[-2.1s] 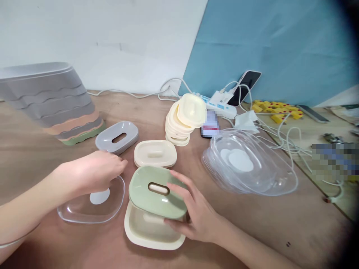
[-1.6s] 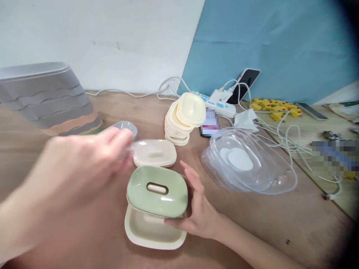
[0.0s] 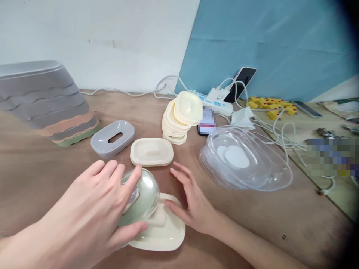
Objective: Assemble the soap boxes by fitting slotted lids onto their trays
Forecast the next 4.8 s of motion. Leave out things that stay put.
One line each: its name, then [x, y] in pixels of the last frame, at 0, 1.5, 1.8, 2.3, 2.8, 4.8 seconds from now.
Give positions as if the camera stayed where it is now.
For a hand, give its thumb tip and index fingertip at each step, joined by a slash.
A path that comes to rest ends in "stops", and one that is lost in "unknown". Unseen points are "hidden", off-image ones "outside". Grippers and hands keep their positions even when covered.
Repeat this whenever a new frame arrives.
green slotted lid: [139, 199] [160, 182] [161, 181] [161, 182] [160, 184] [142, 104]
clear cover with sticker: [136, 194] [157, 175] [158, 174] [158, 176] [157, 179] [140, 99]
white tissue: [242, 118] [242, 118] [242, 118] [242, 118] [242, 118] [260, 116]
left hand: [141, 213]/[139, 169] [164, 193]/[168, 161] [162, 194]/[171, 162] [165, 193]/[168, 161] [167, 198]/[170, 166] [148, 111]/[142, 88]
right hand: [169, 200]/[171, 170] [169, 196]/[176, 166] [169, 196]/[176, 167] [170, 199]/[174, 168] [168, 200]/[176, 167] [273, 108]/[270, 114]

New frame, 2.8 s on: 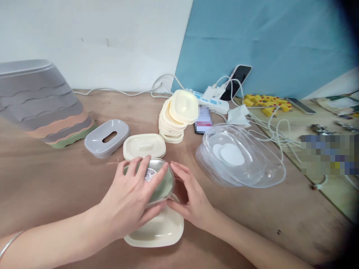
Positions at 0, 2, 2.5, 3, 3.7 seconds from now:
green slotted lid: [156, 184] [137, 104] [131, 106] stops
clear cover with sticker: [153, 179] [135, 98] [131, 101] stops
cream soap tray: [155, 225] [155, 225] [173, 234] [157, 196] [150, 205]
white tissue: [238, 116] [255, 113] [164, 215] [151, 211] [160, 206]
left hand: [163, 197]/[166, 165] [143, 110]/[136, 87] [150, 220]/[175, 201] [148, 203]/[139, 213] [153, 202]/[143, 208]
right hand: [165, 199]/[171, 166] [267, 105]/[265, 112] [176, 223]/[164, 221] [144, 216]/[156, 221] [157, 202]/[161, 199]

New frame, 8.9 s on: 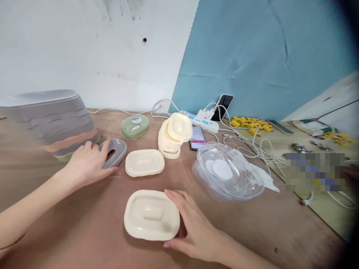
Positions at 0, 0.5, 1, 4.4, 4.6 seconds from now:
cream soap tray: [151, 215] [157, 199] hidden [149, 199] [151, 202]
gray slotted lid: [112, 154] [126, 172] [149, 201] [149, 200] [151, 203]
clear cover with sticker: hidden hidden hidden [229, 155] [160, 195]
right hand: [165, 245]/[164, 191] [158, 227]/[167, 169] [158, 235]/[153, 190] [218, 183]/[246, 152] [179, 193]/[171, 169]

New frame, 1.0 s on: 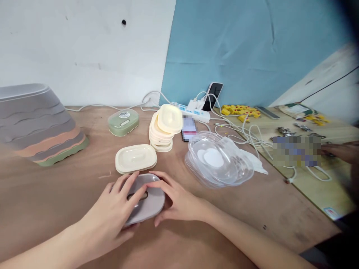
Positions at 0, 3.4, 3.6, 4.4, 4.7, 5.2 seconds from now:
clear cover with sticker: hidden [213, 142] [144, 192] [142, 193] stops
left hand: [129, 217]/[148, 187] [132, 223]/[138, 175] [134, 227]/[136, 170] [132, 223]/[139, 175] [130, 224]/[138, 174] [123, 209]/[136, 173]
right hand: [153, 230]/[145, 186] [207, 173]/[232, 137] [169, 188]/[158, 163] [157, 199]/[148, 176] [156, 232]/[151, 176] [157, 229]/[150, 176]

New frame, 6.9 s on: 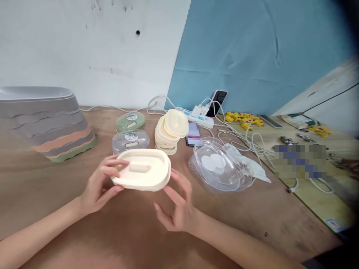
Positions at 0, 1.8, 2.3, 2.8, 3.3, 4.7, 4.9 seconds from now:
cream soap tray: [141, 169] [146, 191] [148, 185] [148, 186] [148, 188] hidden hidden
gray slotted lid: [36, 98] hidden [147, 186] [148, 188] [147, 189] [142, 192] [144, 190]
clear cover with sticker: hidden hidden hidden hidden [213, 182] [145, 187] [145, 186]
right hand: [159, 204]/[160, 186] [151, 214]/[164, 165] [150, 214]/[150, 177] [183, 187]/[178, 174] [227, 215]/[252, 206] [147, 219]/[140, 179] [148, 218]/[140, 178]

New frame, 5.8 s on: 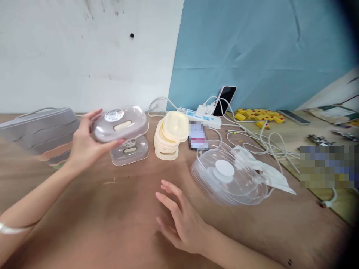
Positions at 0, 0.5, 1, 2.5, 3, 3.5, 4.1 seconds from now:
gray slotted lid: [130, 152] [130, 152] [134, 149] [129, 138] stops
clear cover with sticker: [130, 146] [130, 146] [133, 144] [129, 133] stops
gray slotted lid: [119, 126] [126, 115] stops
clear cover with sticker: [118, 120] [126, 109] stops
gray slotted lid: hidden [50, 117] [50, 117] [50, 117] [96, 157] [126, 183] [136, 216]
clear cover with sticker: hidden hidden hidden hidden hidden [239, 159] [141, 213]
left hand: [124, 139]/[100, 109] [133, 141]/[112, 111] [137, 157]/[132, 134] unknown
right hand: [163, 217]/[157, 195] [165, 216]/[153, 200] [164, 215]/[154, 199] [163, 216]/[155, 201] [216, 177]/[216, 169] [273, 188]/[257, 185] [153, 209]/[153, 187]

